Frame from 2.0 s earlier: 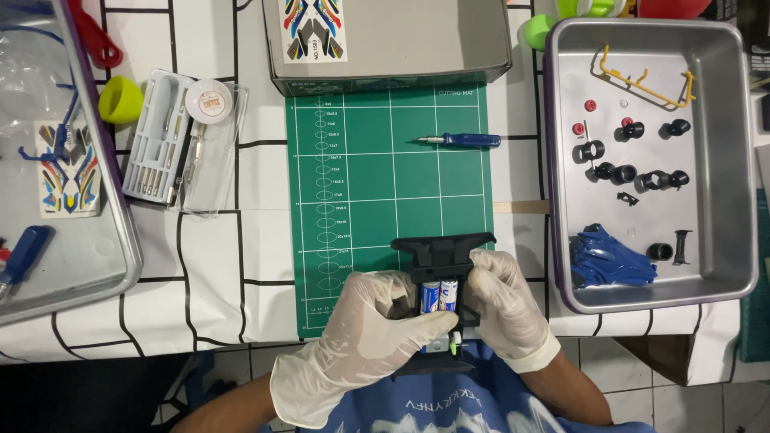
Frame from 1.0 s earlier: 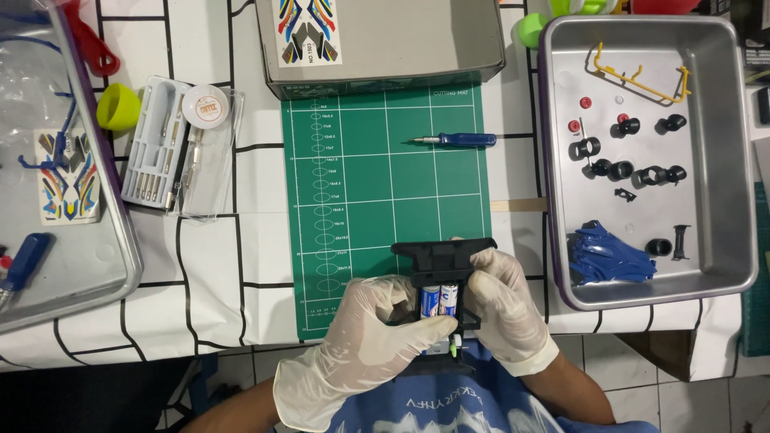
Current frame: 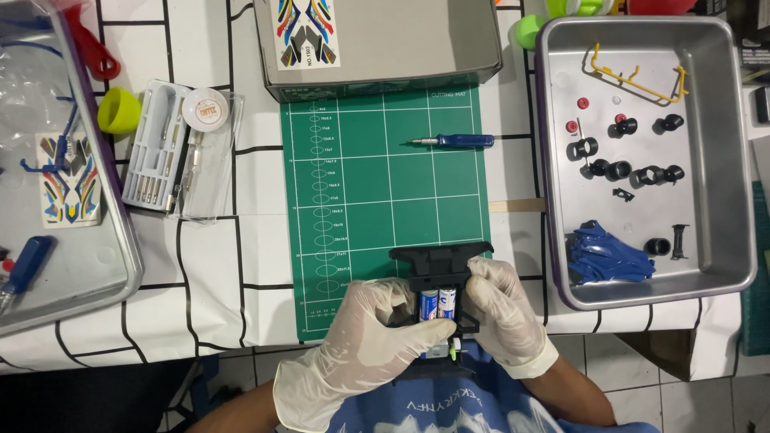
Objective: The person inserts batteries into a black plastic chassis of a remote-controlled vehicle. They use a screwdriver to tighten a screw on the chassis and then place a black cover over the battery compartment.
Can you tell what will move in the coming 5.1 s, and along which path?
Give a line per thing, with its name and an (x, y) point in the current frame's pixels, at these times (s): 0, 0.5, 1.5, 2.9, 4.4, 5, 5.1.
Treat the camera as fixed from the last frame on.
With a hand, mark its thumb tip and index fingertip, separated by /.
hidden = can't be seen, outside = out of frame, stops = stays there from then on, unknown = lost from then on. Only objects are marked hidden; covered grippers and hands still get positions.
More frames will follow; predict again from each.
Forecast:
black plastic toy car chassis: (439, 308) (439, 309) (440, 308) (431, 320) (411, 278) (406, 270) (406, 269)
blue and white AA battery: (446, 309) (447, 310) (442, 311) (440, 320) (424, 271) (455, 231) (453, 229)
blue and white AA battery: (428, 310) (428, 311) (429, 311) (421, 323) (405, 275) (398, 269) (397, 267)
left hand: (456, 324)/(452, 314) (457, 324)/(452, 313) (451, 322)/(445, 316) (449, 336)/(442, 336) (406, 274)/(404, 292) (389, 270)/(373, 299) (388, 270)/(368, 299)
right hand: (472, 282)/(477, 301) (473, 283)/(477, 299) (453, 289)/(469, 264) (465, 295)/(480, 309) (425, 272)/(430, 246) (453, 235)/(454, 209) (449, 233)/(450, 208)

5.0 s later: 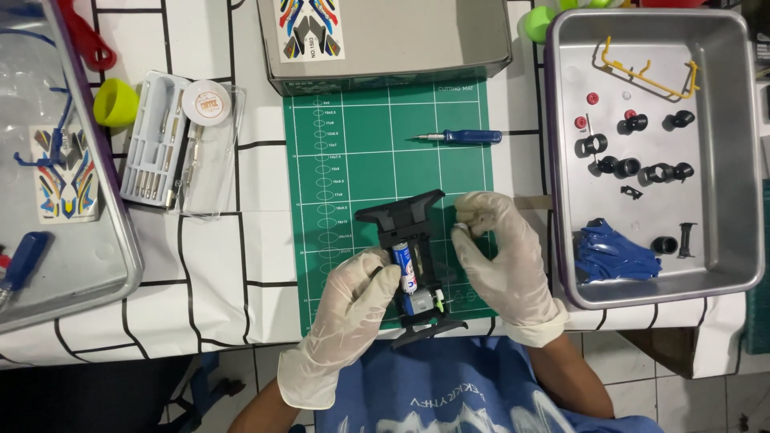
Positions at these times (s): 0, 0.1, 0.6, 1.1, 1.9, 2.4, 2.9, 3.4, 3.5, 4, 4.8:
black plastic toy car chassis: (414, 268) (414, 267) (420, 269) (420, 258) (410, 268) (384, 263) (394, 266) (391, 270) (390, 267) (384, 264) (379, 264)
blue and white AA battery: (462, 227) (461, 226) (543, 186) stops
blue and white AA battery: (405, 267) (405, 265) (415, 267) (419, 259) (462, 231) (463, 235) (456, 236) (456, 247) (459, 252) (471, 268) (459, 275)
left hand: (397, 268)/(380, 297) (396, 268)/(375, 298) (414, 276)/(425, 269) (403, 258)/(375, 297) (390, 259)/(379, 292) (360, 248)/(376, 218) (358, 259)/(388, 244) (346, 274)/(363, 257) (347, 273)/(362, 255) (341, 265)/(359, 250) (337, 269)/(349, 251)
right hand: (461, 233)/(463, 206) (458, 230)/(459, 205) (416, 281)/(430, 252) (431, 275)/(440, 271) (462, 242)/(458, 218) (464, 238)/(476, 212) (454, 249)/(469, 204) (465, 262)/(455, 208) (466, 266)/(458, 210) (476, 277)/(468, 245) (477, 261)/(473, 271)

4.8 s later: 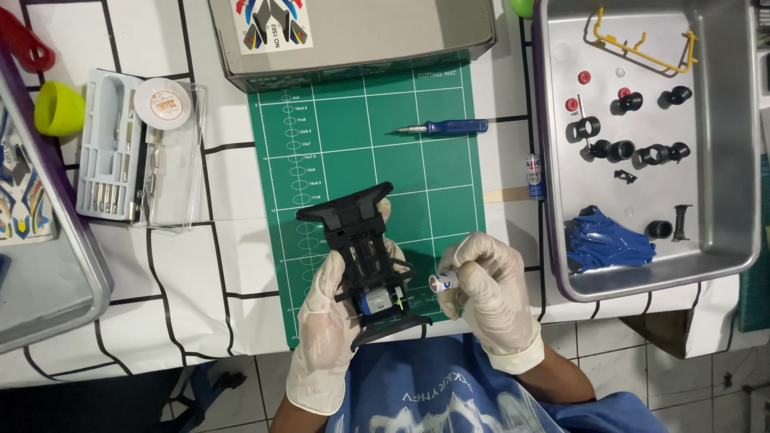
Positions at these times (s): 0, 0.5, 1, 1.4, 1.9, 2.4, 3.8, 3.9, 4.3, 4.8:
black plastic toy car chassis: (366, 263) (370, 262) (372, 256) (367, 264) (373, 278) (378, 283) (351, 285) (348, 290) (354, 311) (368, 297)
blue and white AA battery: (446, 280) (482, 251) (429, 243) (438, 237) (446, 228) (466, 252) (361, 286) (358, 289) (363, 304) (383, 285)
left hand: (321, 273)/(333, 251) (339, 253)/(375, 237) (344, 244)/(365, 215) (339, 248)/(343, 189) (344, 258)/(348, 197) (352, 268)/(358, 222) (302, 302)/(357, 206) (290, 328)/(357, 205) (322, 299)/(357, 215) (340, 286)/(362, 215)
right hand: (464, 267)/(462, 273) (472, 250)/(487, 207) (431, 248)/(424, 209) (430, 244)/(437, 203) (446, 237)/(455, 194) (464, 268)/(467, 245) (360, 286)/(382, 268) (361, 286)/(388, 272) (365, 304)/(370, 282) (390, 281)/(397, 255)

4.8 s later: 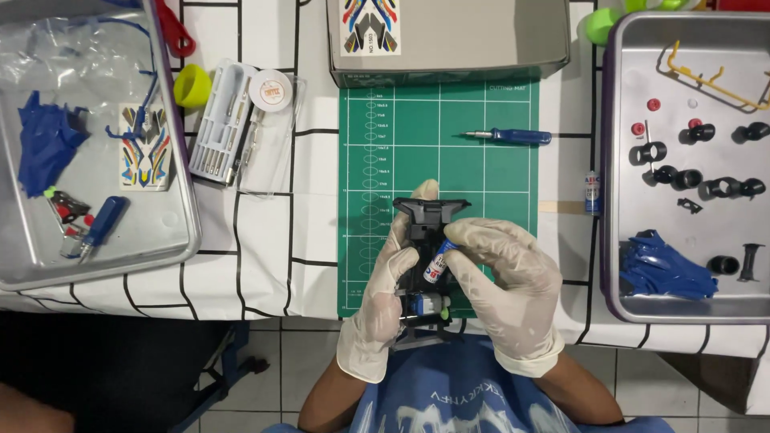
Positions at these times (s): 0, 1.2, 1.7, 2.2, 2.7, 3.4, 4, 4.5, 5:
blue and white AA battery: (439, 261) (432, 265) (431, 268) (426, 271) (425, 270) (423, 275) (414, 256) (409, 256) (420, 261)
left hand: (405, 251)/(428, 196) (414, 242)/(425, 190) (412, 246)/(418, 193) (415, 246)/(420, 191) (413, 257)/(421, 206) (411, 270)/(402, 214) (405, 239)/(408, 189) (403, 238)/(420, 188) (412, 243)/(419, 195)
right hand: (445, 259)/(456, 234) (434, 267)/(453, 238) (430, 269)/(445, 240) (425, 270)/(434, 245) (419, 284)/(432, 266) (420, 296)/(425, 288) (413, 300)/(418, 274) (582, 214)/(585, 181) (498, 270)/(482, 253)

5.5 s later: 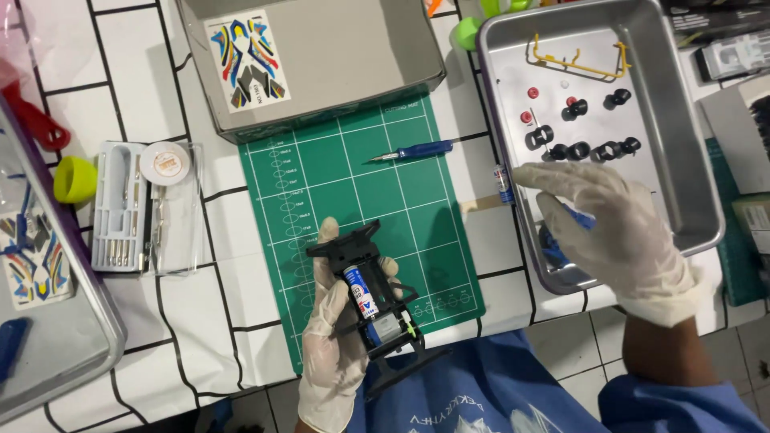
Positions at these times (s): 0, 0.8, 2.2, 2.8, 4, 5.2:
black plastic toy car chassis: (373, 297) (371, 301) (363, 283) (383, 285) (401, 288) (401, 284)
blue and white AA battery: (504, 184) (449, 237) (392, 294) (387, 276) (398, 278) (396, 277)
blue and white AA battery: (361, 292) (363, 301) (360, 293) (379, 289) (394, 285) (393, 284)
left hand: (342, 284)/(331, 228) (344, 291)/(337, 229) (342, 278)/(335, 219) (369, 293)/(345, 253) (395, 304)/(364, 262) (404, 294)/(360, 263)
right hand: (532, 207)/(513, 177) (454, 249)/(426, 214) (390, 313)/(389, 291) (402, 298)/(381, 292) (405, 305)/(388, 275) (389, 283)/(381, 252)

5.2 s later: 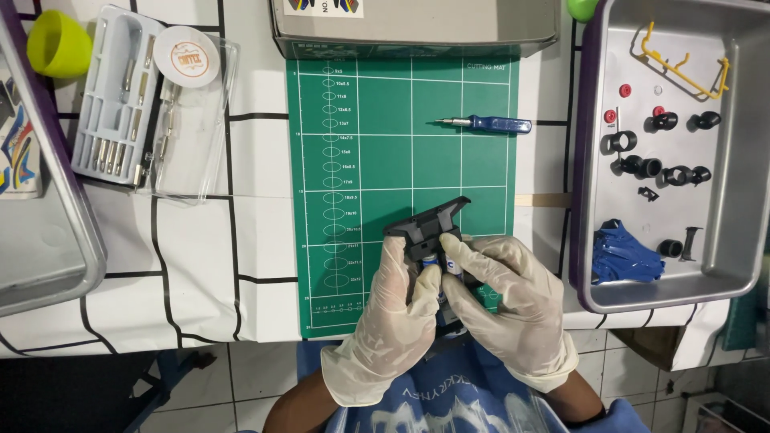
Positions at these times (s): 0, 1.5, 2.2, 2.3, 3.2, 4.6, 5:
black plastic toy car chassis: (438, 272) (432, 263) (438, 276) (438, 274) (423, 259) (432, 274) (427, 271)
blue and white AA battery: (455, 271) (445, 264) (445, 276) (444, 274) (434, 258) (446, 273) (440, 269)
left hand: (436, 282)/(399, 239) (432, 270)/(431, 220) (431, 289)/(404, 233) (430, 286)/(406, 231) (426, 262)/(416, 208) (461, 277)/(461, 251) (454, 275)/(466, 258)
right hand: (443, 275)/(451, 241) (450, 273)/(452, 259) (452, 293)/(452, 260) (457, 294)/(456, 259) (458, 309)/(451, 253) (433, 302)/(437, 308) (442, 317)/(451, 313)

